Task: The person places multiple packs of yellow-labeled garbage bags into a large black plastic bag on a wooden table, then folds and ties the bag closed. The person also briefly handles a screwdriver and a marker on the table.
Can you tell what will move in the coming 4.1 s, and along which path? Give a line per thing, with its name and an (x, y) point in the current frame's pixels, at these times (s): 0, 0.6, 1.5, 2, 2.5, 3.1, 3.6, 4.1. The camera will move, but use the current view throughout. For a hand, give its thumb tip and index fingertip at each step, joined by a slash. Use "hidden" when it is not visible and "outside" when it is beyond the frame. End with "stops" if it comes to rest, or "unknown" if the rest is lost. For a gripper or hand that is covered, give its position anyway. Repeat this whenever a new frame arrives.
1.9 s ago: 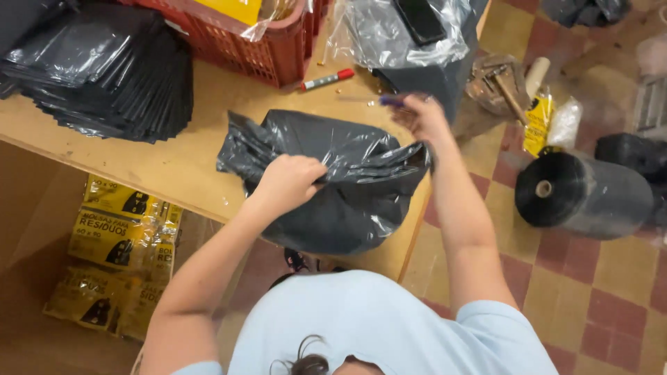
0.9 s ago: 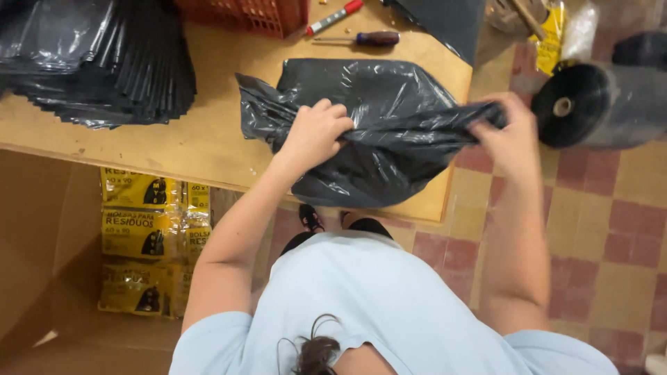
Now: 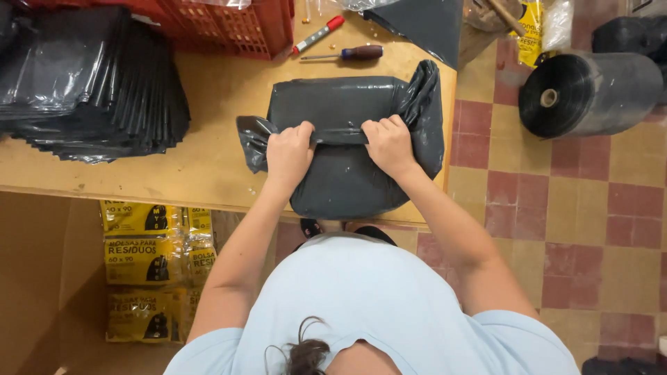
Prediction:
left hand: (311, 143)/(310, 134) (300, 150)/(295, 158) (315, 143)/(309, 143) (304, 141)/(284, 158) (323, 155)/(324, 145) (310, 151)/(303, 149) (308, 150)/(294, 157) (304, 145)/(266, 125)
right hand: (369, 131)/(368, 132) (365, 140)/(371, 140) (368, 131)/(381, 140) (365, 131)/(381, 144) (373, 153)/(375, 133) (372, 133)/(380, 140) (368, 139)/(376, 145) (370, 131)/(397, 106)

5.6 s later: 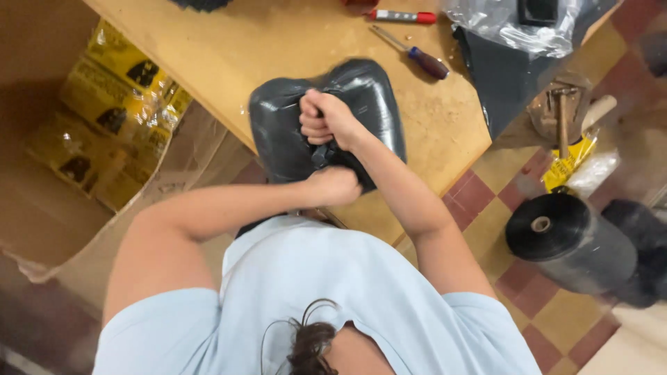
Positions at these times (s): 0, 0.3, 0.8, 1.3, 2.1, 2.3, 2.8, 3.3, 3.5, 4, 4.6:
filled black plastic bag: (328, 127) (318, 123) (304, 118) (306, 123) (300, 108) (307, 106) (308, 120) (306, 126) (306, 127) (312, 124) (308, 117)
left hand: (363, 185)/(353, 189) (366, 166)/(352, 176) (341, 168)/(322, 171) (317, 83)/(326, 94) (317, 87)/(309, 62) (311, 109)/(323, 96) (314, 111)/(319, 109) (316, 123)/(315, 117) (310, 134)/(317, 121) (307, 126)/(291, 126) (314, 103)/(308, 122)
right hand: (309, 92)/(315, 114) (279, 110)/(288, 128) (288, 100)/(294, 120) (306, 104)/(307, 113) (317, 111)/(328, 123) (319, 112)/(320, 120) (316, 113)/(324, 119) (317, 114)/(326, 121) (321, 112)/(328, 120) (322, 110)/(326, 120) (326, 109)/(335, 118)

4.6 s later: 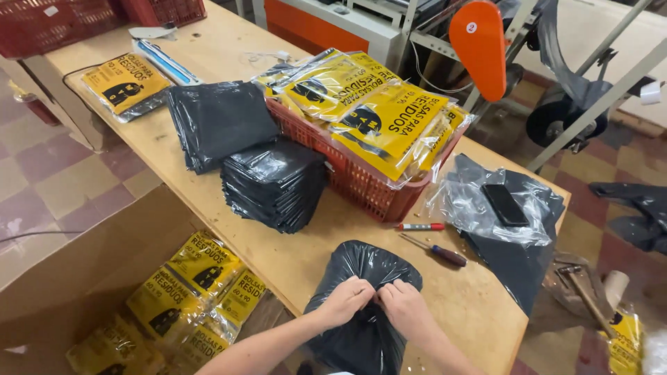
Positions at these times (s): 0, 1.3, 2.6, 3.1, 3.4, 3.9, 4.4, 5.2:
filled black plastic bag: (365, 304) (374, 304) (373, 317) stops
left hand: (371, 292)/(367, 308) (378, 326)/(359, 332) (393, 324)/(381, 324) (377, 309)/(387, 299) (373, 311)/(379, 309) (364, 313)/(367, 307) (367, 287)/(366, 292) (355, 276)/(354, 279)
right hand: (377, 297)/(385, 304) (386, 309)/(403, 307) (379, 302)/(374, 306) (379, 314)/(380, 323) (378, 317)/(378, 318) (378, 318)/(379, 318) (376, 314)/(384, 333) (389, 354)/(400, 359)

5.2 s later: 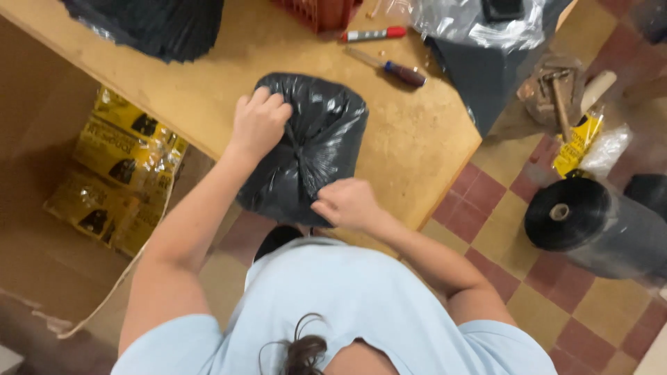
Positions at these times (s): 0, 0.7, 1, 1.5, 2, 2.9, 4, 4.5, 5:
red and grey marker: (371, 35) (358, 21) (331, 227) (295, 331) (351, 316) (276, 252) (323, 266) (345, 209) (374, 93)
red marker cap: (396, 32) (329, 152) (297, 209) (267, 309) (289, 224) (307, 171) (285, 241) (308, 210) (352, 161)
left hand: (281, 108)/(282, 113) (242, 208)/(238, 199) (291, 235)/(286, 204) (258, 333)/(248, 325) (276, 257)/(273, 243) (295, 196)/(303, 178) (278, 265)/(284, 254) (305, 223)/(299, 210) (294, 168)/(307, 149)
right hand: (316, 192)/(330, 194) (366, 37)/(369, 25) (311, 228)/(328, 210) (281, 320)/(282, 315) (341, 291)/(351, 285) (276, 229)/(278, 224) (313, 250)/(315, 246) (329, 198)/(320, 199) (380, 106)/(387, 105)

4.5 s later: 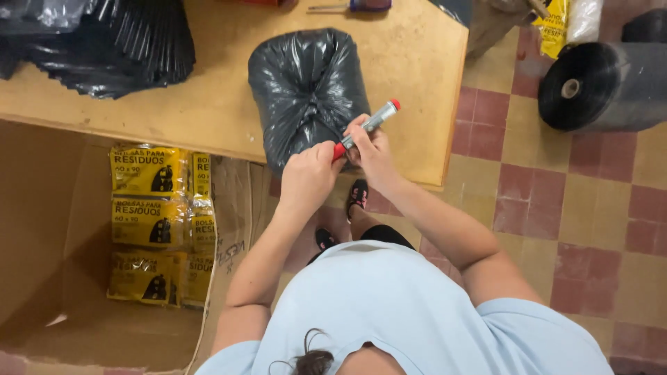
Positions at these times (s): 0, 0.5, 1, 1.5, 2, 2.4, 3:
filled black plastic bag: (311, 99) (310, 114) (290, 119) (291, 113) (323, 163) (477, 225) (424, 178)
red and grey marker: (371, 124) (346, 32) (364, 42) stops
red marker cap: (338, 151) (361, 98) (382, 51) stops
left hand: (341, 161)/(330, 150) (308, 120)/(311, 93) (298, 117)/(289, 103) (325, 121)/(297, 121) (394, 174)/(376, 175) (544, 230)/(526, 234) (461, 180)/(446, 180)
right hand: (352, 123)/(344, 130) (355, 46)/(361, 42) (370, 99)/(374, 90) (426, 213)/(424, 211) (510, 267)/(506, 265) (542, 283)/(536, 280) (487, 332)/(483, 334)

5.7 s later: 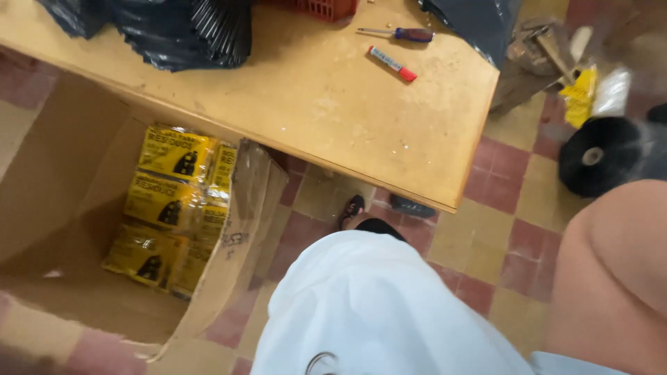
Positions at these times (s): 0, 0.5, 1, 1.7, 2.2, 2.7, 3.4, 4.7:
black smartphone: hidden hidden outside outside (492, 12) (467, 66) (464, 76) (464, 76)
flat black plastic sheet: (474, 21) (474, 21) (474, 21) (474, 21) (474, 21) (474, 21) outside outside

